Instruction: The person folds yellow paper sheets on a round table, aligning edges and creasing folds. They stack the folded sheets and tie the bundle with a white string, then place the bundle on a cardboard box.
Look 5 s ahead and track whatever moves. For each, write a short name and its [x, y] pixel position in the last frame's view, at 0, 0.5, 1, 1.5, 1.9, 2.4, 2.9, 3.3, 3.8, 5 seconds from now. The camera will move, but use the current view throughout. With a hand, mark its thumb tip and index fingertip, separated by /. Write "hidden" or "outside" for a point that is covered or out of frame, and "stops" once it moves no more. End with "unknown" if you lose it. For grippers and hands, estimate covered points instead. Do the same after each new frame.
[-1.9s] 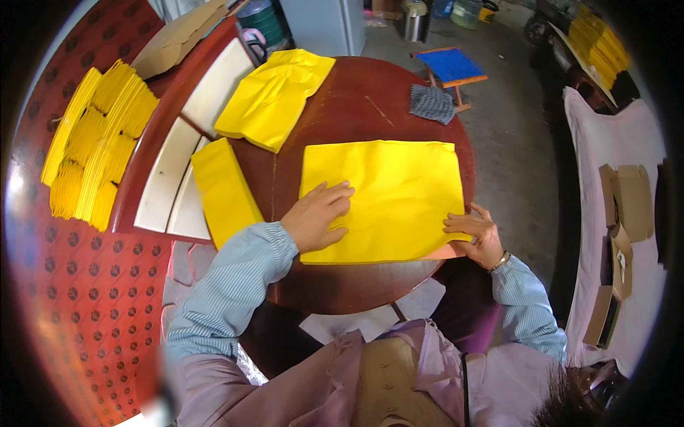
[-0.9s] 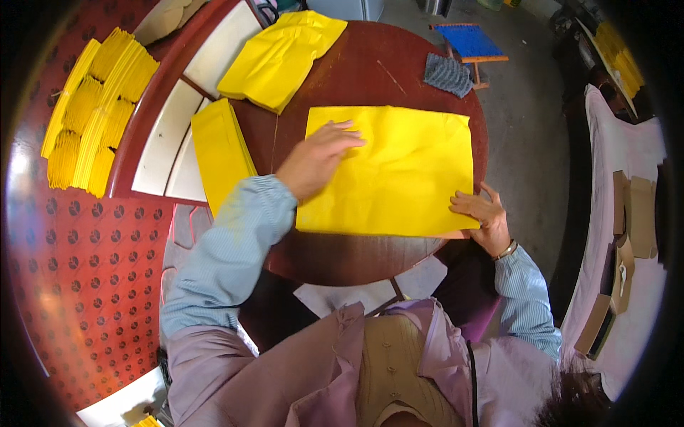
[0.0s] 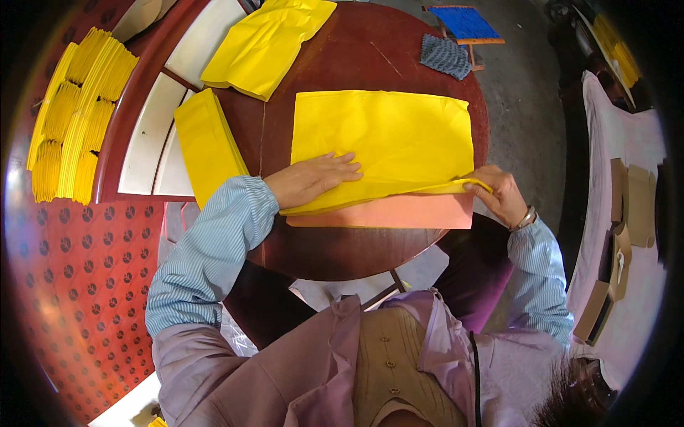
yellow paper sheets: [383, 149] [382, 143] [381, 142] [384, 139] [384, 139] [381, 138] [382, 140] [383, 140] [383, 140] [386, 129]
left hand: [342, 183]/[359, 173] [319, 136]/[341, 150] [304, 167]/[296, 136] [304, 161]/[290, 141] [302, 160]/[286, 139] [307, 163]/[283, 138] [300, 169]/[275, 139] [304, 167]/[278, 141] [309, 171]/[275, 132] [368, 157]/[344, 124]
right hand: [468, 187]/[463, 176] [466, 161]/[460, 163] [465, 159]/[460, 157] [466, 160]/[464, 143] [462, 168]/[467, 146] [459, 167]/[474, 145] [458, 172]/[478, 148] [461, 175]/[479, 149] [460, 176]/[477, 145] [377, 166]/[378, 135]

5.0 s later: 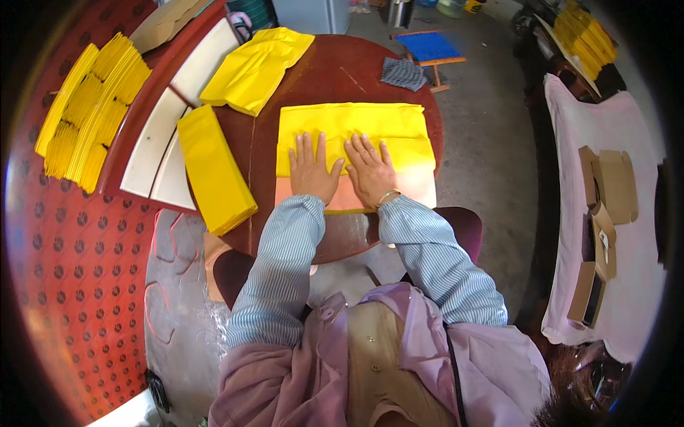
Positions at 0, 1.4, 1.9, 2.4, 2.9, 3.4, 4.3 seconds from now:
yellow paper sheets: [355, 136] [347, 135] [346, 134] [365, 180] [341, 174] [359, 171] [349, 162]
left hand: [341, 160]/[320, 134] [335, 164]/[331, 165] [361, 157]/[360, 159] [339, 182]/[336, 158] [315, 163]/[337, 146] [291, 173]/[291, 169] [282, 143]/[269, 135]
right hand: [348, 168]/[348, 142] [380, 163]/[390, 137] [385, 159]/[388, 135] [423, 134]/[418, 112] [372, 107]/[370, 87] [402, 110]/[399, 110] [407, 121]/[408, 120]

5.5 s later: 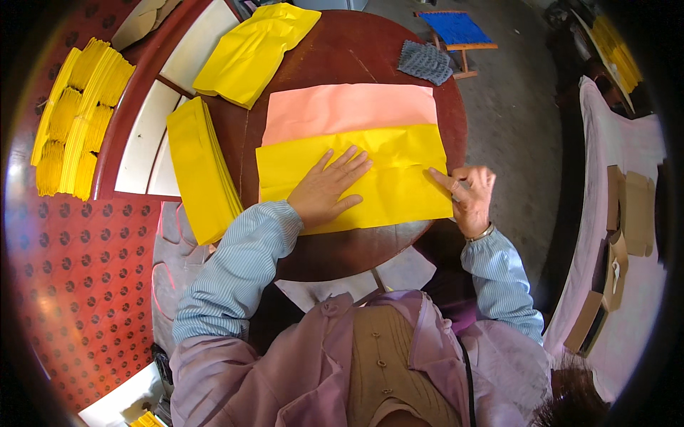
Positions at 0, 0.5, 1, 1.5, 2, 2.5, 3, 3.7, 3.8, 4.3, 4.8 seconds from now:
yellow paper sheets: [358, 179] [352, 182] [352, 162] [353, 157] [352, 162] [351, 163] [347, 163] [350, 160] stops
left hand: [355, 199]/[368, 163] [313, 210]/[327, 184] [276, 194]/[285, 169] [284, 183]/[256, 164] [283, 187]/[253, 171] [285, 187]/[255, 169] [285, 185]/[252, 165] [335, 169]/[322, 145] [344, 167]/[328, 138] [347, 159]/[327, 135] [344, 162]/[318, 130]
right hand: [438, 188]/[432, 172] [423, 197]/[409, 180] [432, 169]/[425, 160] [435, 154]/[434, 146] [439, 161]/[448, 150] [440, 162]/[453, 147] [439, 161]/[448, 147] [432, 158]/[430, 148] [432, 157]/[430, 147] [438, 155]/[435, 145] [441, 151]/[439, 143]

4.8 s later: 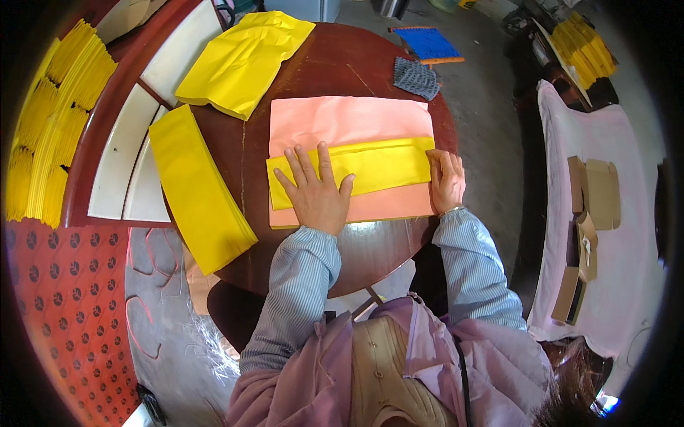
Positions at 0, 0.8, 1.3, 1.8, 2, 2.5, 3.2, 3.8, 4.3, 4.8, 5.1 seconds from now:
left hand: [347, 175]/[321, 143] [351, 176]/[323, 143] [319, 191]/[324, 161] [307, 201]/[305, 188] [292, 200]/[291, 188] [301, 206]/[307, 188] [304, 204]/[313, 185] [329, 194]/[328, 181] [306, 213]/[302, 204] [305, 205]/[303, 193] [304, 193]/[314, 177]
right hand: [435, 160]/[433, 153] [371, 182]/[370, 150] [382, 181]/[368, 161] [372, 190]/[364, 182] [372, 188]/[364, 181] [367, 195]/[354, 187] [396, 189]/[395, 181] [363, 195]/[352, 181] [376, 206]/[371, 198] [406, 192]/[405, 186] [424, 178]/[427, 173]

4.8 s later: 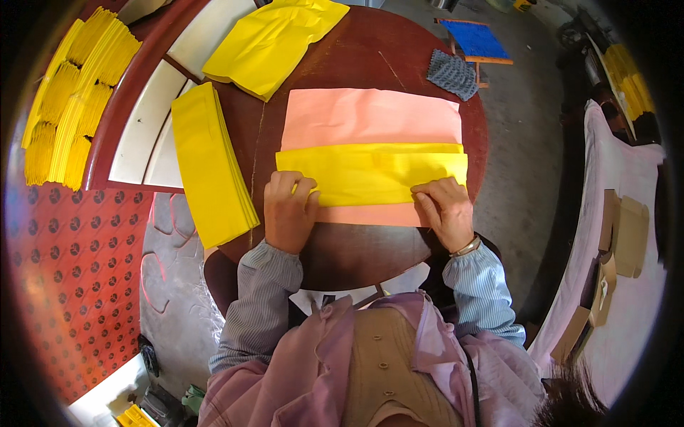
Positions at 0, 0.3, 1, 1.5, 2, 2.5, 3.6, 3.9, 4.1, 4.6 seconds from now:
left hand: [313, 194]/[313, 182] [314, 182]/[326, 167] [316, 202]/[321, 189] [320, 195]/[317, 187] [319, 203]/[325, 188] [329, 195]/[322, 189] [322, 203]/[329, 184] [327, 195]/[332, 173] [323, 186]/[328, 165] [332, 192]/[348, 178]
right hand: [422, 197]/[422, 190] [444, 185]/[449, 180] [368, 203]/[362, 191] [363, 202]/[368, 195] [381, 212]/[381, 196] [435, 197]/[436, 192] [380, 221]/[378, 204] [418, 204]/[420, 186] [433, 202]/[436, 185] [436, 199]/[437, 191]

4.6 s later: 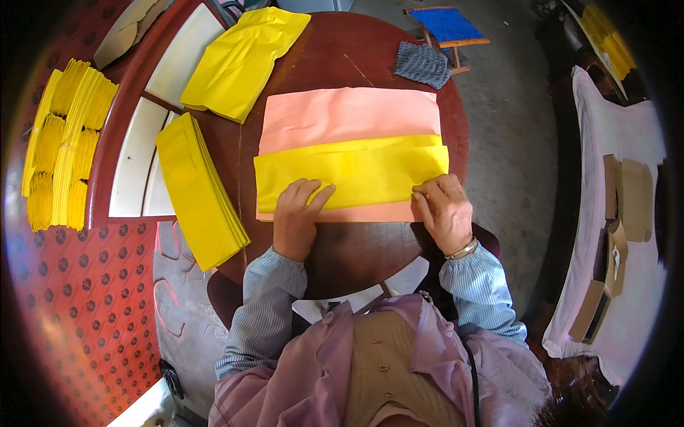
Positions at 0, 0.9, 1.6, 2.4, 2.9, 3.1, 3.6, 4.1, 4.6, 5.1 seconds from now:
left hand: [316, 202]/[329, 187] [315, 211]/[311, 184] [320, 185]/[294, 155] [331, 182]/[310, 150] [333, 182]/[297, 150] [329, 186]/[277, 153] [338, 185]/[292, 148] [333, 177]/[297, 142] [369, 172]/[338, 131] [314, 172]/[287, 143]
right hand: [419, 195]/[420, 186] [410, 206]/[412, 191] [435, 196]/[435, 183] [379, 204]/[383, 171] [387, 170]/[402, 131] [394, 170]/[411, 130] [406, 167]/[416, 130] [405, 164]/[415, 125] [400, 165]/[414, 127] [405, 159]/[410, 128]

